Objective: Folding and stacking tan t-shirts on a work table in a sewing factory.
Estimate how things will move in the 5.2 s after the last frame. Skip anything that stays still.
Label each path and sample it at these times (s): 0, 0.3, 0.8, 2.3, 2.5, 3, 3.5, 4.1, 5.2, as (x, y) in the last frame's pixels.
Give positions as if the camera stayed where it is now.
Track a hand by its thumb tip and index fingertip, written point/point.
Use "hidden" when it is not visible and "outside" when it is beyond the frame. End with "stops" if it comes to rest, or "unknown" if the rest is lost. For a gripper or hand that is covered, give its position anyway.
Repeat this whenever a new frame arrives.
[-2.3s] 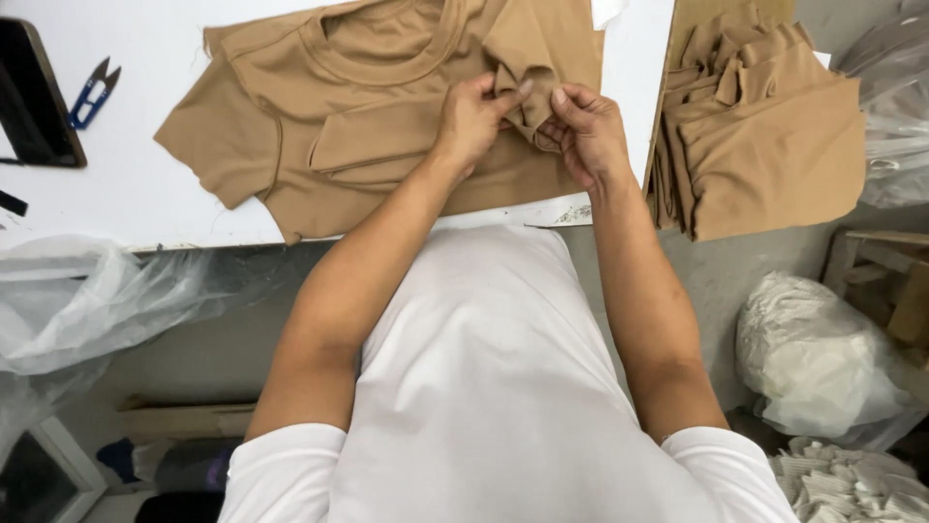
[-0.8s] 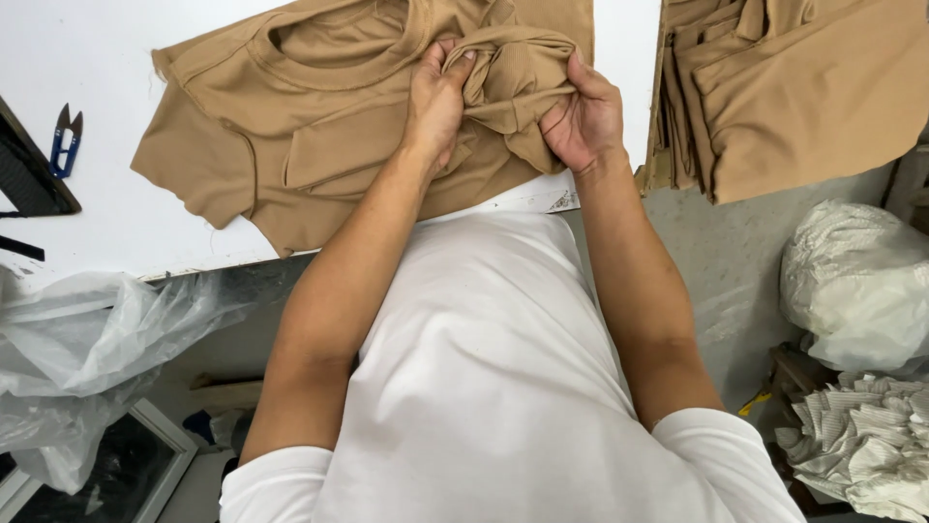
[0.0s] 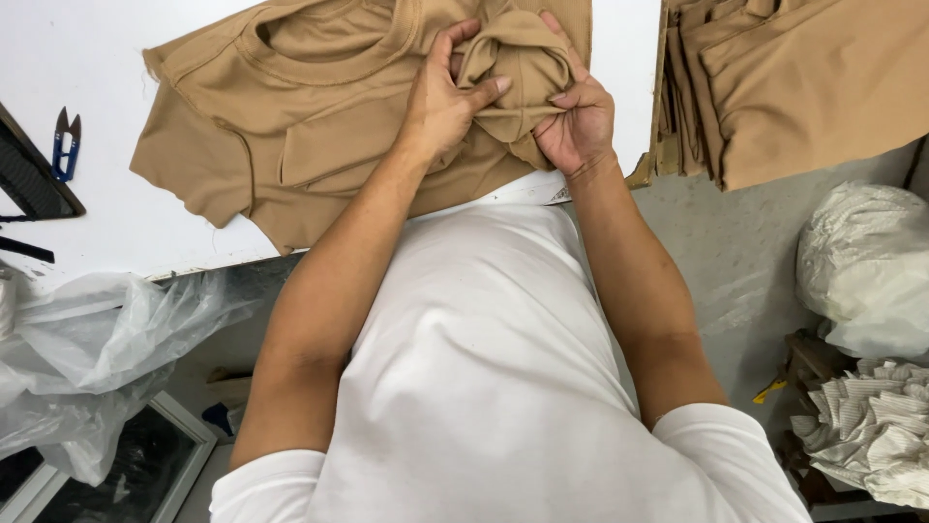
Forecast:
tan t-shirt: (370, 119) (367, 121) (366, 117) (402, 114) (399, 117) (370, 102) (373, 130) stops
left hand: (510, 81)/(480, 24) (495, 75)/(473, 39) (494, 61)/(478, 39) outside outside outside outside outside outside
right hand: (551, 101)/(544, 17) (560, 93)/(555, 27) (560, 75)/(556, 28) (592, 24)/(602, 10) (597, 18)/(603, 8) (617, 28)/(626, 19) outside outside (485, 63)/(482, 8)

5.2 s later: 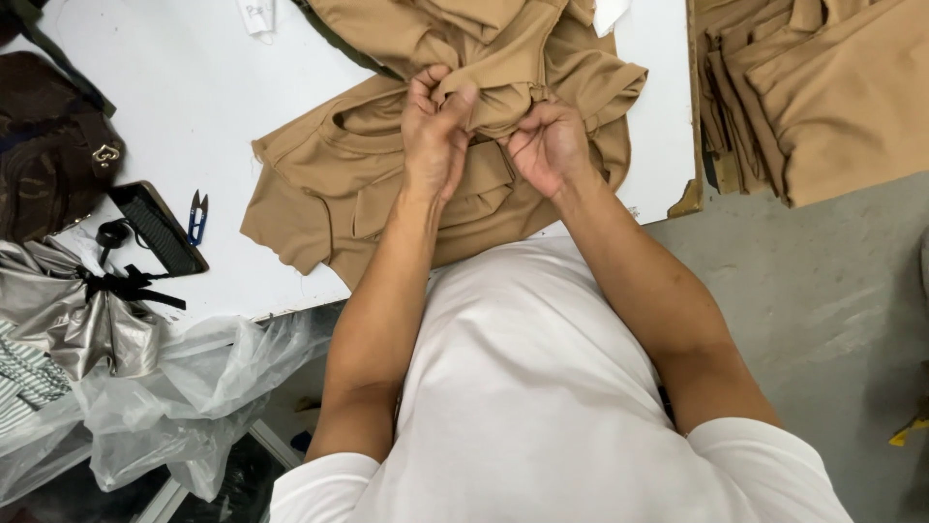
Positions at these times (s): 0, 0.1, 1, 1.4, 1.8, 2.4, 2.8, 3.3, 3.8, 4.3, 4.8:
tan t-shirt: (457, 41) (461, 44) (465, 52) (478, 49) (480, 56) (476, 71) (475, 89) (471, 105) (475, 103) (464, 110) (450, 106)
left hand: (461, 83)/(445, 74) (475, 100)/(444, 75) (391, 49)/(389, 46) (443, 44)/(437, 39) (447, 46)/(437, 49) (431, 99)/(420, 83) (499, 162)/(465, 110) (459, 115)/(458, 127) (474, 159)/(456, 115) (437, 152)/(425, 162) (377, 123)/(387, 106)
right hand: (521, 123)/(515, 78) (531, 119)/(536, 106) (504, 61)/(471, 39) (535, 58)/(489, 45) (542, 77)/(496, 55) (535, 82)/(485, 70) (549, 123)/(502, 116) (516, 131)/(495, 118) (553, 117)/(510, 104) (495, 140)/(484, 121) (482, 125)/(463, 115)

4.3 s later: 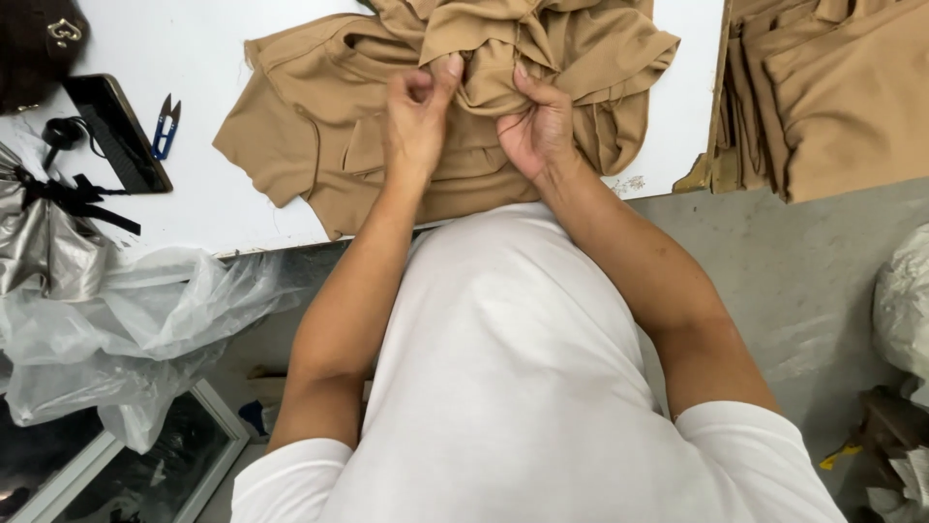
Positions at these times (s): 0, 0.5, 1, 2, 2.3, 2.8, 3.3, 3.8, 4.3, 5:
tan t-shirt: (443, 142) (443, 142) (443, 142) (443, 142) (443, 142) (440, 143) (439, 154) (439, 152) (438, 161) (437, 167)
tan t-shirt: (486, 26) (470, 25) (454, 21) (467, 32) (459, 40) (454, 38) (459, 36) (455, 17) (458, 23) (450, 27)
left hand: (453, 61)/(436, 80) (388, 30)/(401, 15) (364, 18)/(381, 17) (391, 68)/(377, 44) (396, 67)/(378, 57) (403, 71)/(384, 47) (415, 69)/(392, 61) (445, 79)/(413, 39) (434, 69)/(415, 47) (427, 80)/(415, 41)
right hand: (512, 71)/(504, 49) (502, 51)/(482, 39) (504, 63)/(473, 50) (470, 101)/(487, 102) (589, 88)/(579, 63) (574, 48)/(573, 68) (533, 116)/(532, 85) (531, 6)/(501, 32) (503, 29)/(458, 47) (500, 24)/(451, 45)

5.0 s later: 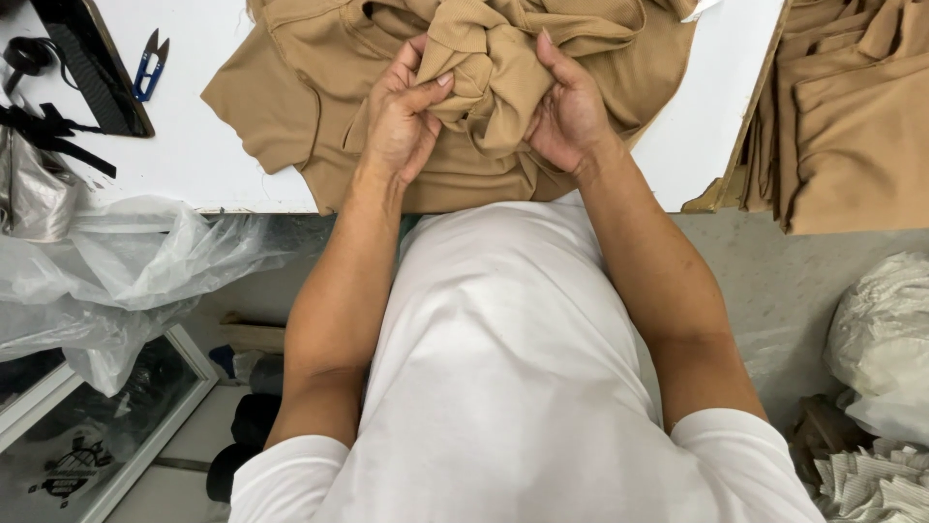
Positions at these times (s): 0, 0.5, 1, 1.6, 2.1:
tan t-shirt: (447, 157) (447, 159) (437, 141) (478, 127) (400, 172)
tan t-shirt: (486, 26) (487, 30) (459, 36) (488, 25) (463, 85)
left hand: (454, 79)/(447, 35) (443, 82)/(446, 44) (388, 50)/(363, 20) (457, 45)/(456, 38) (517, 156)/(517, 117)
right hand: (541, 35)/(484, 43) (542, 39)/(483, 50) (623, 91)/(624, 73) (746, 109)/(769, 78) (693, 174)/(694, 133)

